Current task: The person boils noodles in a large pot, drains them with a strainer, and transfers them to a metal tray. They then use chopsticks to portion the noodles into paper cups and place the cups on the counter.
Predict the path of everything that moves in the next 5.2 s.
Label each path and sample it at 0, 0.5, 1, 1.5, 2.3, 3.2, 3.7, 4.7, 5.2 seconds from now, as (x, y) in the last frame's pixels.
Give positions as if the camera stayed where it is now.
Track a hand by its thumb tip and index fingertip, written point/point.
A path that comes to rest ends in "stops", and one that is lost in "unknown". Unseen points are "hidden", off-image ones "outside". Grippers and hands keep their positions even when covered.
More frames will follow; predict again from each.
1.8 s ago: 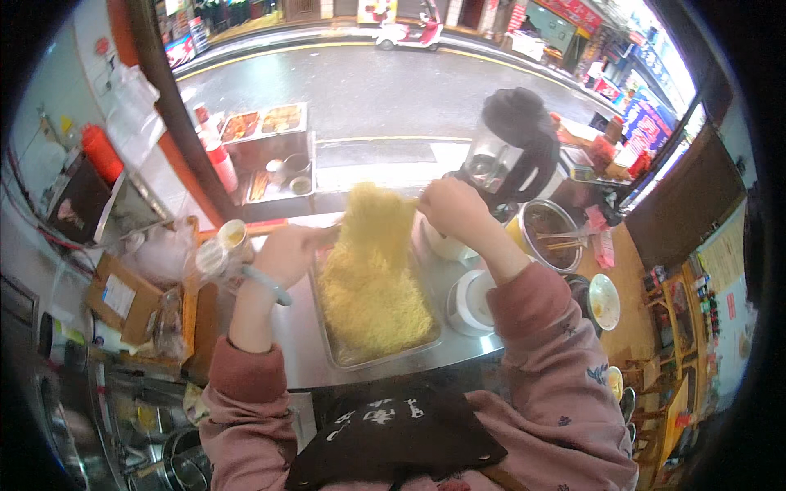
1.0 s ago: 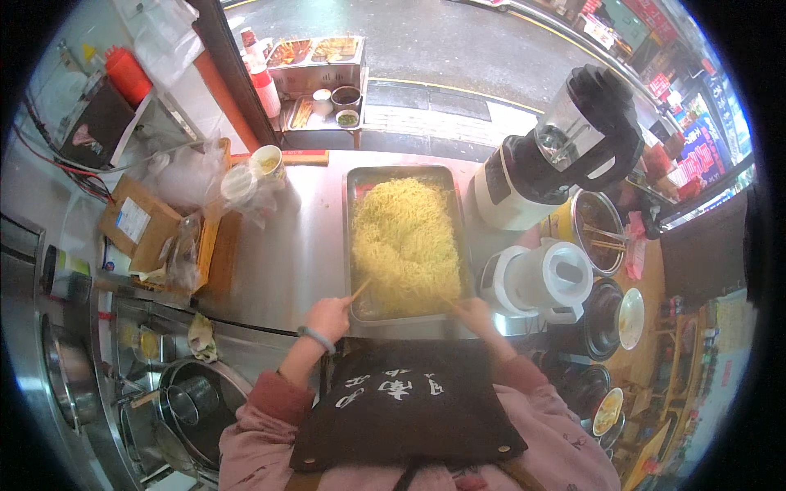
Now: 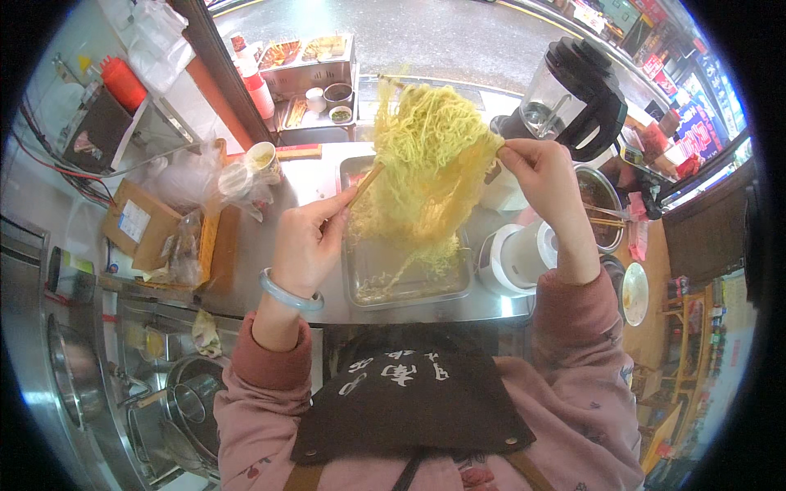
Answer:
wooden chopstick: (366, 183) (334, 274) (335, 255) (330, 252) (371, 298) (371, 298) (371, 298) (362, 277) (328, 256)
wooden chopstick: (491, 142) (466, 235) (430, 233) (399, 232) (429, 305) (429, 305) (429, 305) (442, 270) (426, 224)
pile of yellow noodles: (426, 166) (400, 230) stops
left hand: (341, 214)/(353, 191) (308, 289)/(319, 283) (314, 286)/(317, 280) (311, 286)/(314, 275) (360, 299)/(352, 280) (331, 272)/(327, 235) (340, 235)/(344, 217) (370, 309)/(375, 308) (320, 312)/(318, 294)
right hand: (506, 154)/(505, 149) (501, 236)/(505, 236) (450, 234)/(450, 239) (418, 236)/(423, 239) (444, 300)/(446, 287) (469, 265)/(468, 246) (439, 242)/(435, 224) (474, 289)/(470, 286) (441, 251)/(440, 252)

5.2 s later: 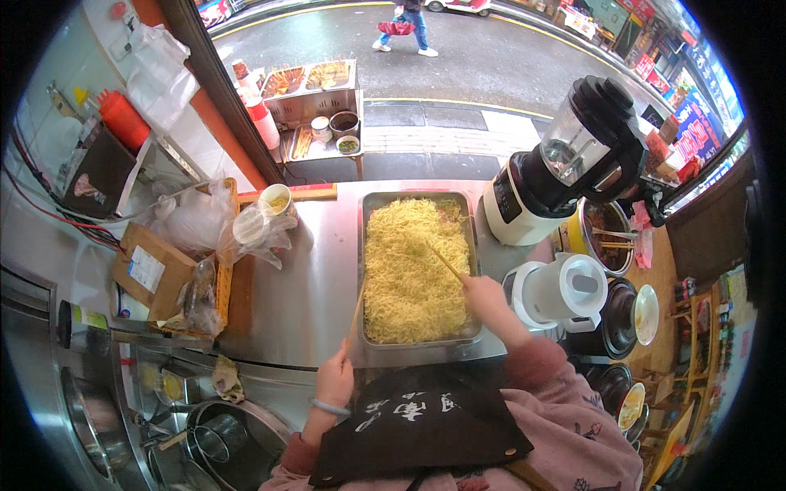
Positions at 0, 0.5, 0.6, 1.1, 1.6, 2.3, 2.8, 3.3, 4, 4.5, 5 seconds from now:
wooden chopstick: (357, 309) (365, 324) (373, 343) (416, 329) hidden hidden hidden hidden hidden hidden hidden
wooden chopstick: (447, 264) (455, 283) (479, 327) (460, 319) hidden hidden hidden hidden hidden hidden hidden
left hand: (349, 361)/(345, 342) (354, 350)/(358, 336) (354, 365)/(360, 351) (408, 350)/(410, 344) (375, 484)/(352, 469) outside unknown
right hand: (464, 292)/(463, 292) (482, 313)/(477, 310) (496, 333)/(491, 331) (470, 336)/(473, 326) (385, 451)/(383, 456) outside unknown

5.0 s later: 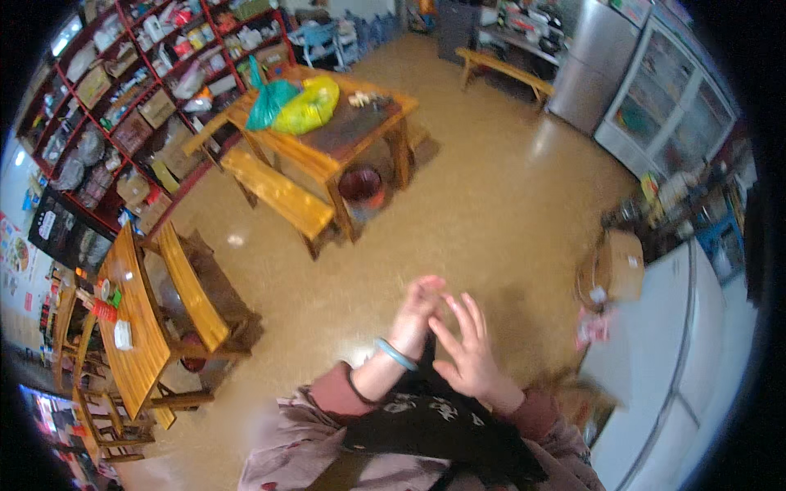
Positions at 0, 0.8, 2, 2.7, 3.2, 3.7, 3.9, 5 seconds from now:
black rice cooker pot: hidden (549, 7) (552, 44) (464, 4) outside outside outside outside
left hand: (437, 296)/(442, 284) (520, 88)/(511, 84) (438, 12)/(431, 10) outside outside outside outside outside
right hand: (438, 362)/(440, 321) (542, 80)/(541, 78) (548, 60)/(553, 58) (474, 20)/(473, 23) (421, 4)/(423, 7) outside outside (421, 6)/(421, 7)

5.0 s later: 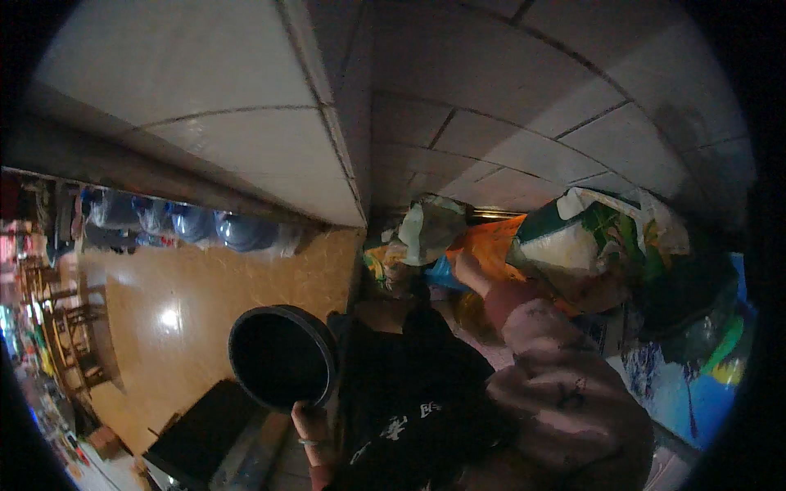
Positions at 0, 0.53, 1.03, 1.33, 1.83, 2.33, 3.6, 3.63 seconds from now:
black rice cooker pot: (284, 358) (342, 386) (362, 385) (364, 398) (367, 385) (371, 379) (402, 294) (402, 295)
green and white rice bag: (411, 243) (411, 243) (431, 239) (432, 240) (436, 241) (434, 240) (415, 227) (415, 227)
left hand: (301, 402)/(308, 411) (364, 418)/(374, 412) (385, 407)/(384, 407) (378, 426)/(385, 422) (377, 413)/(378, 407) (373, 408)/(381, 409) (392, 332)/(378, 321) (392, 332)/(378, 320)
right hand: (452, 264)/(452, 262) (442, 239)/(440, 239) (455, 212)/(453, 209) (461, 213)/(458, 209) (458, 222)/(455, 216) (455, 229)/(452, 221) (427, 303)/(428, 284) (428, 301)/(431, 280)

